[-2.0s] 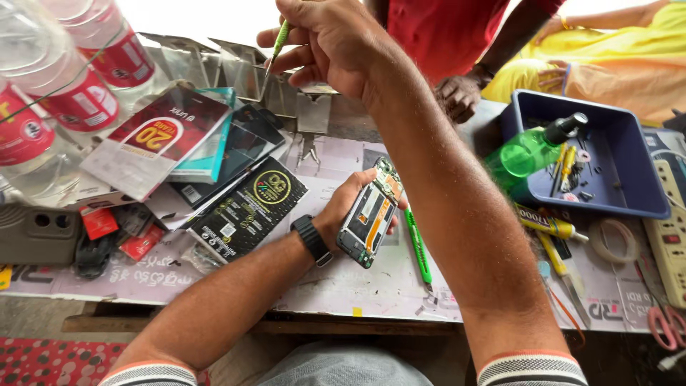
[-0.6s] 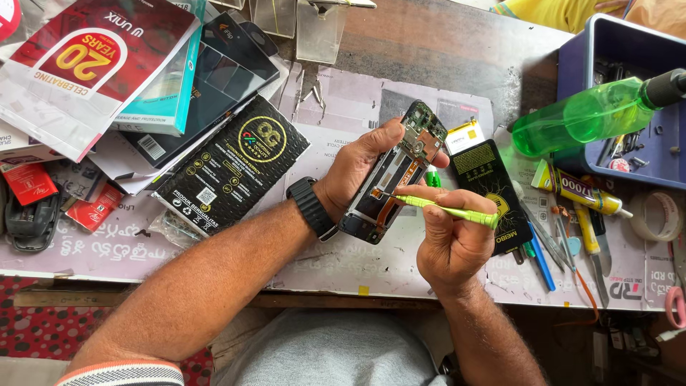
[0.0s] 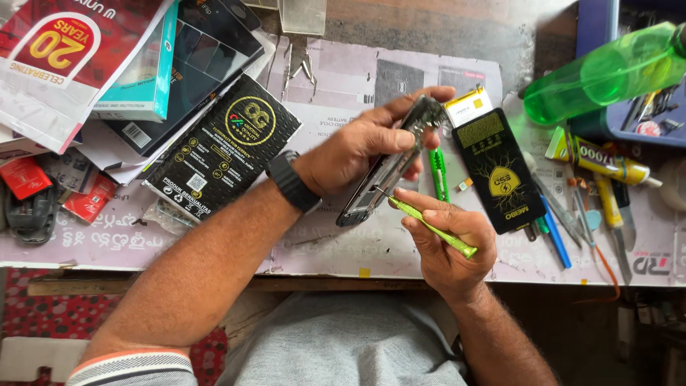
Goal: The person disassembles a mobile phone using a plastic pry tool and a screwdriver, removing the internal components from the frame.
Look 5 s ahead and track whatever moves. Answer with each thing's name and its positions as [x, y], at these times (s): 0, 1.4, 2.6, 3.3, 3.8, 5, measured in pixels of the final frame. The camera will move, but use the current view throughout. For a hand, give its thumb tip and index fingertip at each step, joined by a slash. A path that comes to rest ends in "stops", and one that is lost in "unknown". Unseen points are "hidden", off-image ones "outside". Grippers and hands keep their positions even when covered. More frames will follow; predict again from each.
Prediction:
phone frame: [390, 161] [404, 144] [451, 120] [409, 122] [388, 99] [388, 91]
cracked phone display panel: [382, 161] [394, 144] [424, 126] [413, 120] [423, 111] [511, 185]
lime green screwdriver: [431, 226] [546, 170] stops
left hand: [410, 140]/[442, 97] [411, 115]/[419, 69] [375, 74]/[403, 72] [382, 119]/[409, 65] [385, 138]/[412, 65] [379, 125]/[375, 47]
right hand: [410, 223]/[433, 214] [384, 226]/[412, 186] [466, 196]/[434, 152] [455, 170]/[428, 146] [394, 180]/[455, 109] [425, 192]/[494, 134]

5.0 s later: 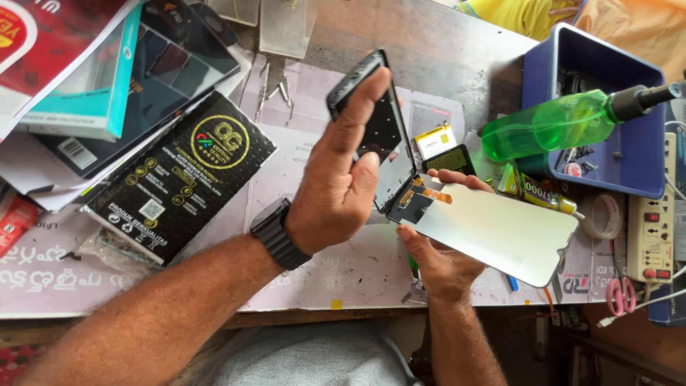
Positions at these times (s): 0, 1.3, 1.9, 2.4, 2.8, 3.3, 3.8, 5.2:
phone frame: [377, 131] [378, 132] [353, 138] [331, 145] [324, 151] [318, 152] [310, 146] [359, 158]
cracked phone display panel: [482, 227] [490, 239] [489, 231] [477, 259] [469, 258] [464, 256] [474, 258] [471, 191]
left hand: [362, 160]/[372, 89] [391, 163]/[342, 80] [393, 161]/[365, 81] [360, 172]/[357, 97] [355, 183]/[351, 111] [347, 181]/[343, 112] [346, 171]/[331, 101] [369, 102]/[393, 138]
right hand: [402, 228]/[467, 178] [416, 236]/[476, 191] [419, 242]/[469, 186] [408, 260]/[473, 206] [399, 259]/[471, 209] [399, 256]/[469, 210] [409, 250]/[475, 212] [498, 190]/[481, 149]

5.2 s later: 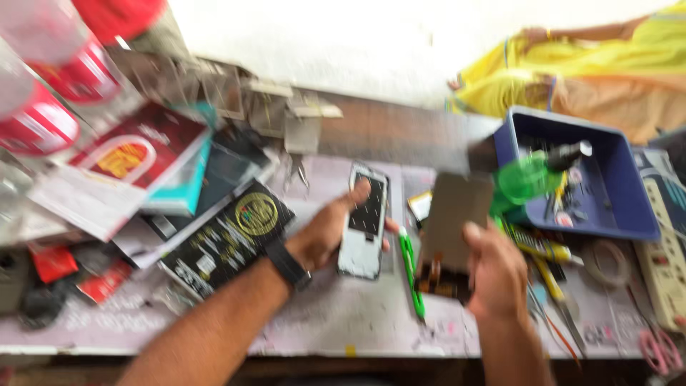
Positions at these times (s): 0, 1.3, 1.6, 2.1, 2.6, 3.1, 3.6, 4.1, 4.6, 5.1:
phone frame: [364, 220] [380, 242] [369, 227] [357, 210] [373, 224] [368, 225] [371, 225] [381, 234] [373, 235] [372, 225]
cracked phone display panel: [454, 236] [387, 155] [390, 160] [415, 168] [489, 262] [474, 263] [468, 268] [550, 265] [529, 248] [529, 248]
left hand: [365, 180]/[388, 203] [359, 192]/[410, 218] [345, 178]/[394, 204] [331, 165]/[372, 182] [356, 180]/[391, 202] [350, 179]/[386, 202] [353, 180]/[390, 206] [369, 187]/[403, 215] [353, 185]/[399, 207] [349, 182]/[390, 199]
right hand: [472, 231]/[457, 203] [398, 156]/[404, 153] [402, 155]/[403, 156] [440, 159]/[431, 159] [495, 231]/[445, 224] [486, 224]/[427, 216] [480, 256]/[447, 245] [557, 275]/[551, 262] [459, 274]/[459, 256] [398, 269]/[396, 261]

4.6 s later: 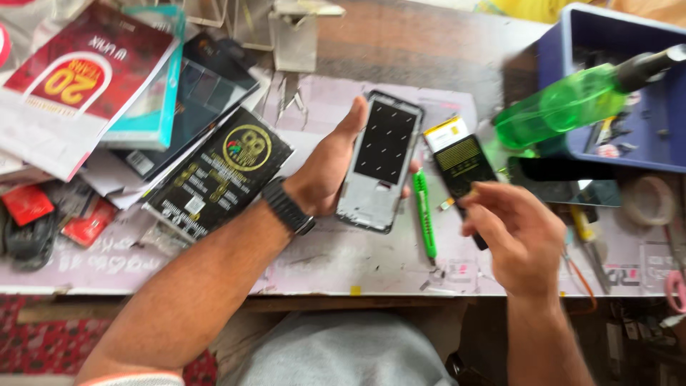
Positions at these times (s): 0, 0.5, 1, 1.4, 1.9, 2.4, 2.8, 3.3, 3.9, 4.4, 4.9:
black ESD pry card with yellow print: [467, 177] [467, 177] [467, 177] [467, 177] [467, 177] [473, 186] [546, 162] [561, 157] stops
blue toothbrush: [534, 248] [534, 248] [534, 248] [534, 248] [534, 248] [534, 248] [534, 248] [522, 211] [517, 213] [484, 192] [508, 213]
left hand: [356, 98]/[413, 128] [351, 94]/[403, 118] [361, 98]/[416, 127] [395, 151]/[408, 157] [391, 150]/[406, 155] [388, 150]/[403, 158] [388, 151]/[404, 157] [389, 149]/[405, 157] [388, 148]/[402, 155] stops
right hand: [478, 208]/[480, 188] [407, 200]/[405, 192] [424, 214]/[435, 190] [526, 208]/[533, 199] [494, 206]/[509, 191] [467, 208]/[505, 172] [569, 176]/[579, 169] [536, 223]/[539, 216] [523, 230]/[529, 223] [470, 190]/[488, 177] [486, 209]/[507, 203]

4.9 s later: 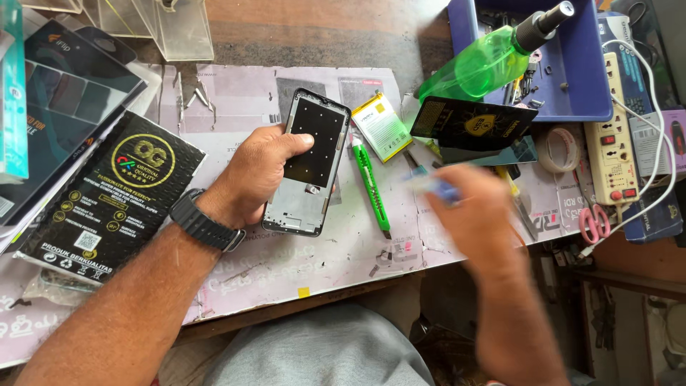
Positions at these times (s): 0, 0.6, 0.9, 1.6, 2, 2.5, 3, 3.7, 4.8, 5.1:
phone frame: [307, 163] [308, 172] [310, 184] [312, 197] [313, 194] [311, 194] [318, 196] [316, 199] [307, 199] [308, 197]
blue toothbrush: [439, 189] [394, 177] [392, 156] [378, 150] [357, 144] [384, 148] [364, 139] [367, 152] [389, 155] [397, 160]
left hand: [306, 139]/[325, 147] [304, 137]/[327, 153] [306, 159]/[336, 163] [317, 184]/[359, 135] [321, 169]/[354, 147] [317, 162]/[353, 135] [328, 173]/[356, 151] [326, 172]/[353, 148] [312, 166]/[338, 139] [314, 163]/[333, 143]
right hand: [419, 189]/[437, 179] [407, 195]/[404, 176] [408, 178]/[407, 144] [398, 180]/[394, 148] [384, 174]/[377, 145] [402, 176]/[397, 149] [388, 169]/[381, 140] [389, 182]/[381, 154] [394, 163]/[397, 145] [400, 163]/[405, 146]

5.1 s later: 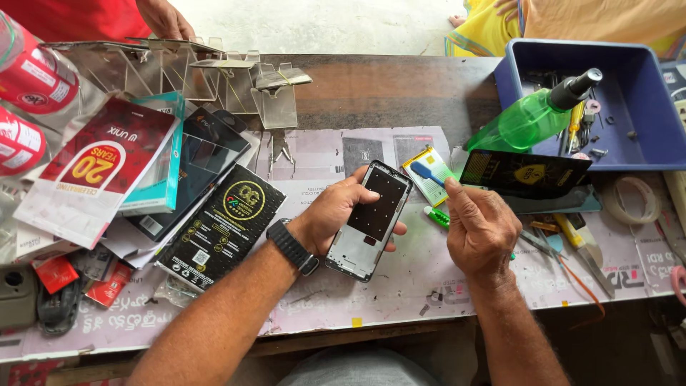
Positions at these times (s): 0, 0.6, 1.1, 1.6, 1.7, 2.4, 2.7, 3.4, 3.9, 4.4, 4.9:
blue toothbrush: [433, 178] [421, 189] [410, 182] [423, 188] [421, 188] [405, 177] [385, 196] [419, 189] [421, 193] [424, 193] [413, 182]
left hand: [374, 193]/[390, 179] [378, 193]/[394, 178] [375, 194]/[392, 177] [374, 189]/[390, 174] [375, 191]/[392, 176] [357, 161]/[396, 177] [340, 154]/[400, 180] [355, 159]/[403, 182] [359, 163]/[401, 189] stops
right hand: [446, 193]/[448, 177] [440, 207]/[433, 189] [436, 205]/[428, 186] [441, 203]/[432, 183] [441, 206]/[432, 187] [425, 200]/[415, 178] [421, 203]/[405, 188] [442, 207]/[434, 187] [441, 206]/[432, 187] [444, 210]/[436, 191] [439, 202]/[431, 182]

